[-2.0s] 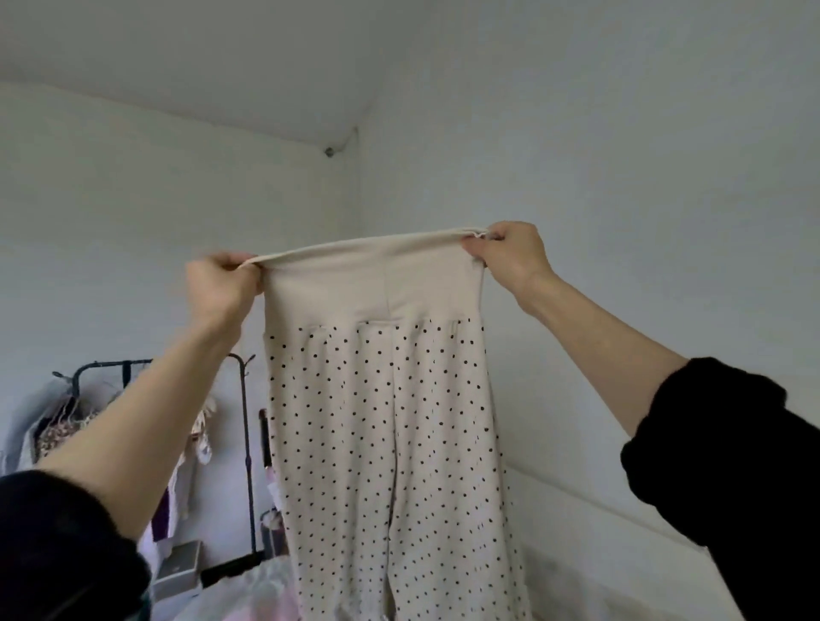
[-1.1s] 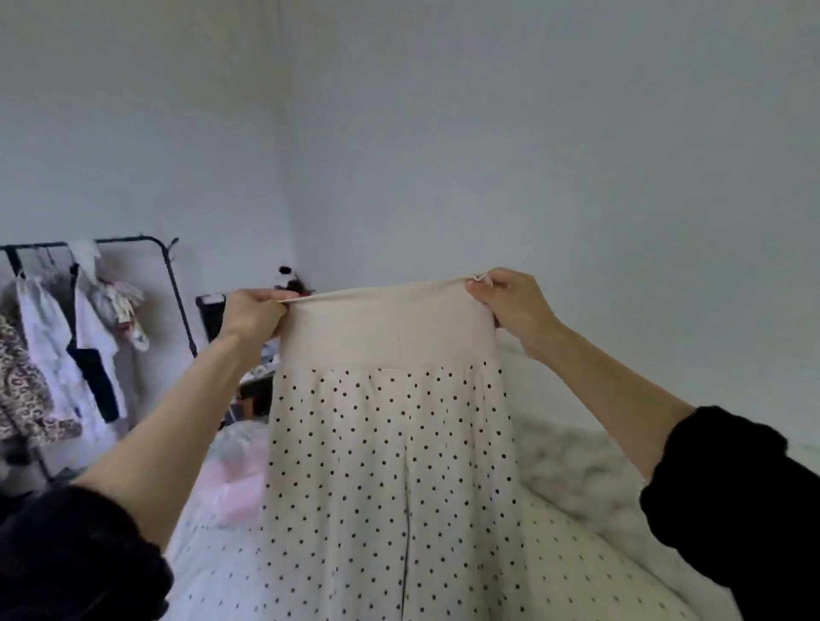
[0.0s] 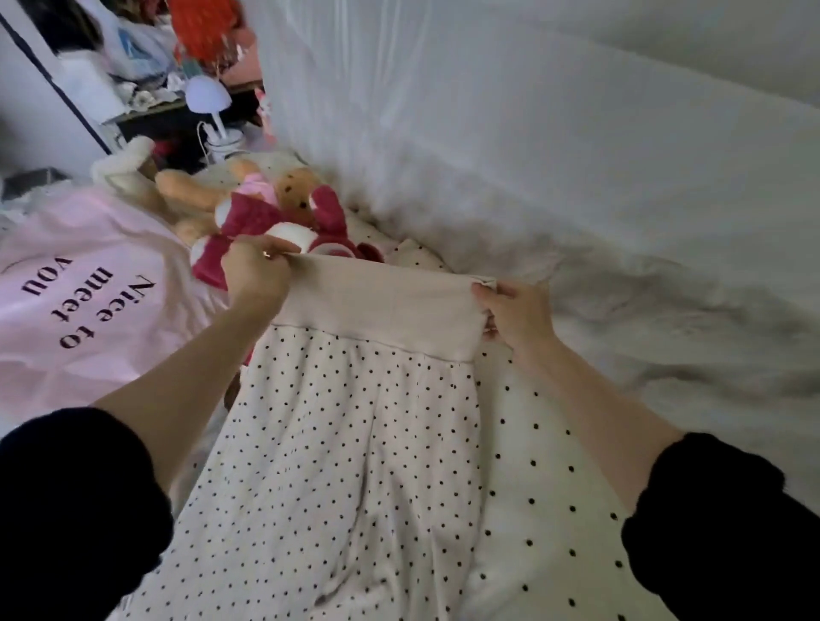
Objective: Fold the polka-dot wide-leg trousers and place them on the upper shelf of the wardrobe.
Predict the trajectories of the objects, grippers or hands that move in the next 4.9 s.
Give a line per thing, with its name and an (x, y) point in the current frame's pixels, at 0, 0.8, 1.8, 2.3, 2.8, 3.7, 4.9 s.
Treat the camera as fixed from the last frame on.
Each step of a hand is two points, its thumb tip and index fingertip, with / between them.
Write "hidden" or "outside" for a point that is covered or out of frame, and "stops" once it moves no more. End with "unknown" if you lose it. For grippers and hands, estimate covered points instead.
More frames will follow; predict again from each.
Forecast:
cream polka-dot wide-leg trousers: (352, 493) (357, 559) outside outside outside outside outside
left hand: (262, 265)/(292, 245) (379, 472)/(386, 451) outside outside outside unknown
right hand: (469, 287)/(469, 288) (450, 443)/(460, 439) outside outside outside unknown

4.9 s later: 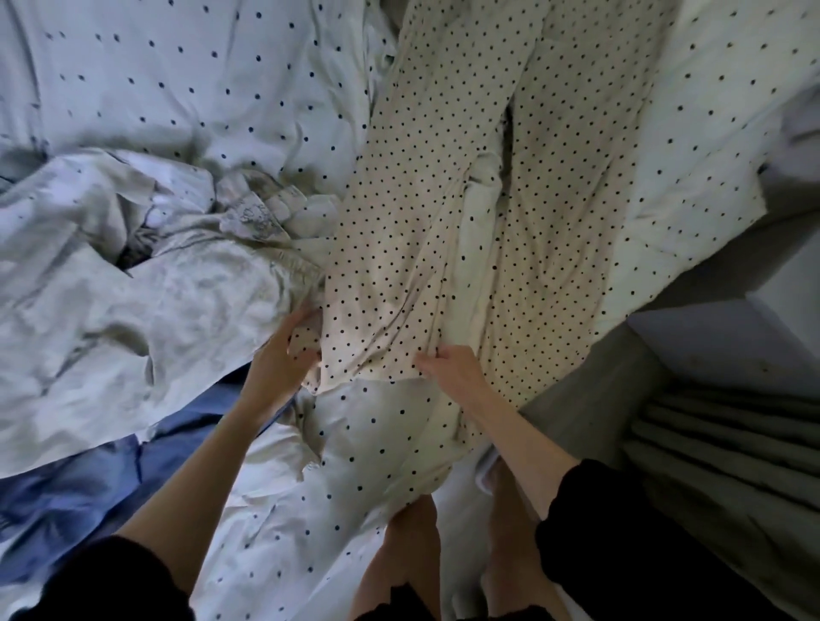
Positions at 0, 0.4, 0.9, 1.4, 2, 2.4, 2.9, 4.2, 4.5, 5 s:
cream polka-dot wide-leg trousers: (493, 115) (502, 98) (491, 132) (500, 133) (515, 193) (508, 204) (499, 184) (504, 162) (573, 177) (581, 179)
left hand: (314, 348)/(314, 311) (304, 429)/(318, 438) (344, 393)/(326, 383) (329, 401)/(322, 407) (301, 480)/(299, 473) (320, 438)/(315, 447) (346, 418)/(301, 418) (465, 433)/(463, 432) (507, 432)/(525, 419) (590, 446)/(594, 423)
right hand: (416, 357)/(417, 368) (456, 312)/(447, 355) (424, 377)/(443, 395) (431, 419)/(437, 407) (438, 492)/(434, 495) (449, 486)/(441, 480) (438, 453)/(433, 445) (437, 307)/(445, 311) (547, 311)/(552, 309) (628, 324)/(623, 330)

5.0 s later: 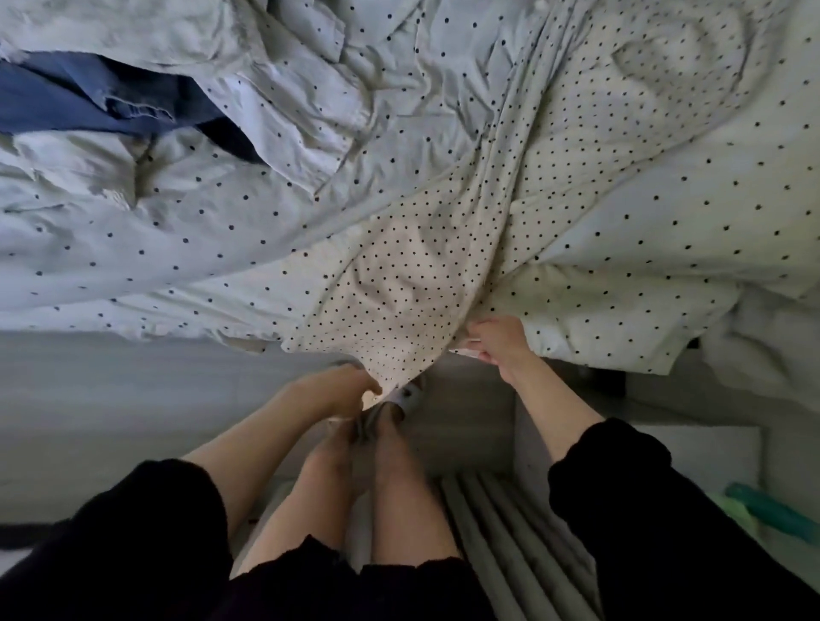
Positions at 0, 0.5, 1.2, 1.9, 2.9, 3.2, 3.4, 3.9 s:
cream polka-dot wide-leg trousers: (525, 166) (566, 133) (584, 115) (662, 76) (624, 93) (617, 96) (602, 113) (613, 100)
left hand: (353, 393)/(379, 388) (454, 216)/(462, 210) outside outside/(676, 2) (692, 92)/(705, 77) (657, 137)/(694, 88) (628, 157)/(647, 133) (619, 129)/(630, 121)
right hand: (469, 329)/(463, 334) (584, 171)/(569, 176) outside outside outside outside (745, 42)/(739, 48) (768, 50)/(756, 62)

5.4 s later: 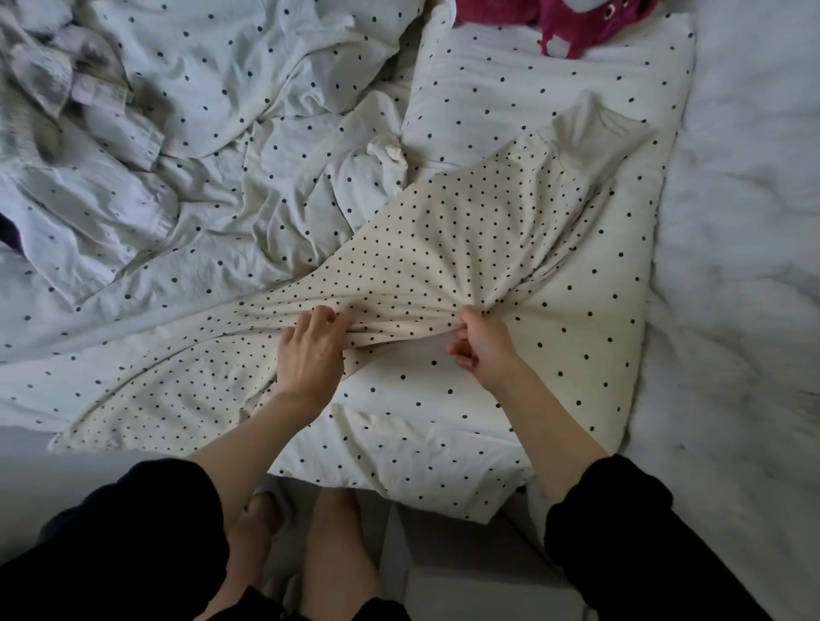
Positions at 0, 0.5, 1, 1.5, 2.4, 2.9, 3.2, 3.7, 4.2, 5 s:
cream polka-dot wide-leg trousers: (378, 288) (376, 294) (371, 302) (379, 296) (428, 275) (400, 277) (395, 281) (439, 242) (476, 221) (453, 249)
left hand: (316, 348)/(341, 319) (308, 380)/(311, 352) (319, 412)/(325, 398) (438, 304)/(452, 273) (498, 218)/(515, 192) (461, 231)/(472, 194) (464, 285)/(463, 242) (532, 239)/(532, 196) (536, 224)/(556, 195) (499, 263)/(504, 222)
right hand: (463, 316)/(457, 325) (421, 303)/(423, 317) (434, 312)/(436, 342) (561, 224)/(552, 259) (557, 148)/(558, 137) (479, 261)/(468, 253) (497, 205)/(513, 217) (554, 168)/(557, 173) (584, 122)/(595, 117) (545, 188)/(567, 185)

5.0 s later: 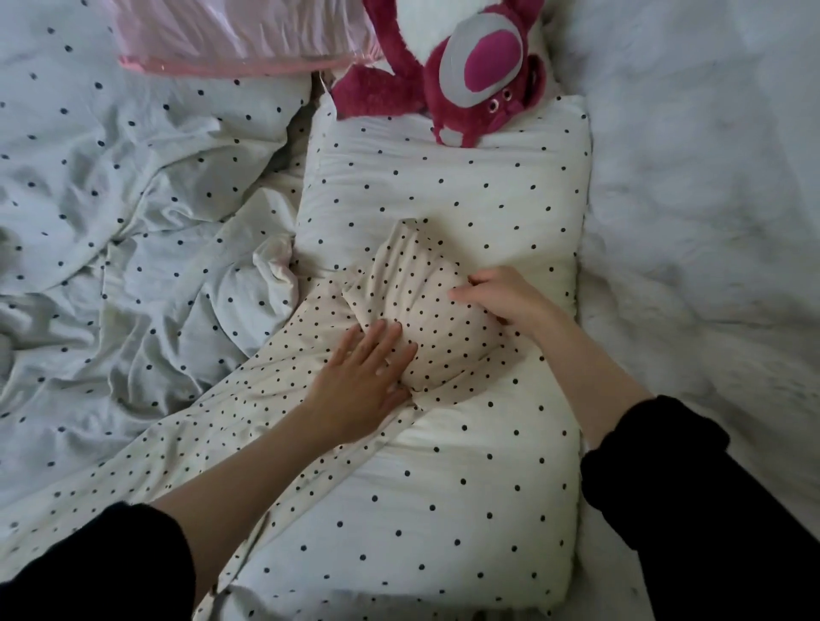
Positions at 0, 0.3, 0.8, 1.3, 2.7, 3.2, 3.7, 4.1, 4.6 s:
cream polka-dot wide-leg trousers: (352, 378) (341, 382) (235, 450) (252, 451) (351, 368) (390, 333) (347, 375) (357, 361) (363, 343)
left hand: (407, 389)/(412, 334) (378, 400)/(397, 350) (233, 447)/(249, 401) (335, 458)/(319, 394) (376, 402)/(385, 349) (434, 374)/(440, 323) (313, 397)/(317, 336) (364, 415)/(370, 362) (272, 428)/(303, 396)
right hand: (450, 297)/(472, 296) (430, 298)/(441, 291) (302, 424)/(305, 426) (339, 372)/(353, 363) (432, 295)/(436, 307) (470, 277)/(480, 270) (387, 345)/(377, 345) (398, 324)/(415, 325) (380, 341)/(383, 312)

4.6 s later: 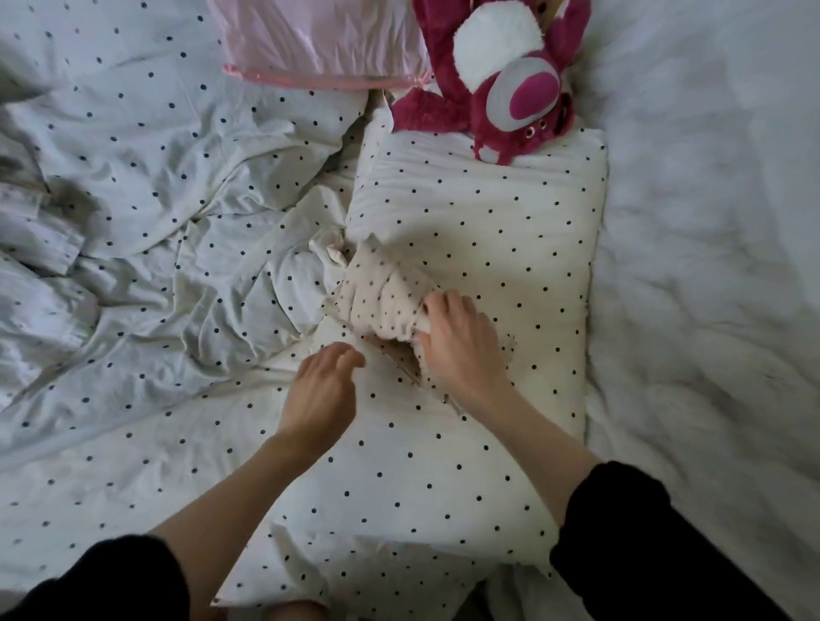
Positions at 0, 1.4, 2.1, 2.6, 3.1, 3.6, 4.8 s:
cream polka-dot wide-leg trousers: (413, 320) (430, 304) outside hidden hidden hidden hidden
left hand: (330, 386)/(356, 363) (400, 282)/(419, 276) outside unknown
right hand: (427, 320)/(431, 296) (457, 325)/(451, 292) (50, 93)/(31, 93) unknown

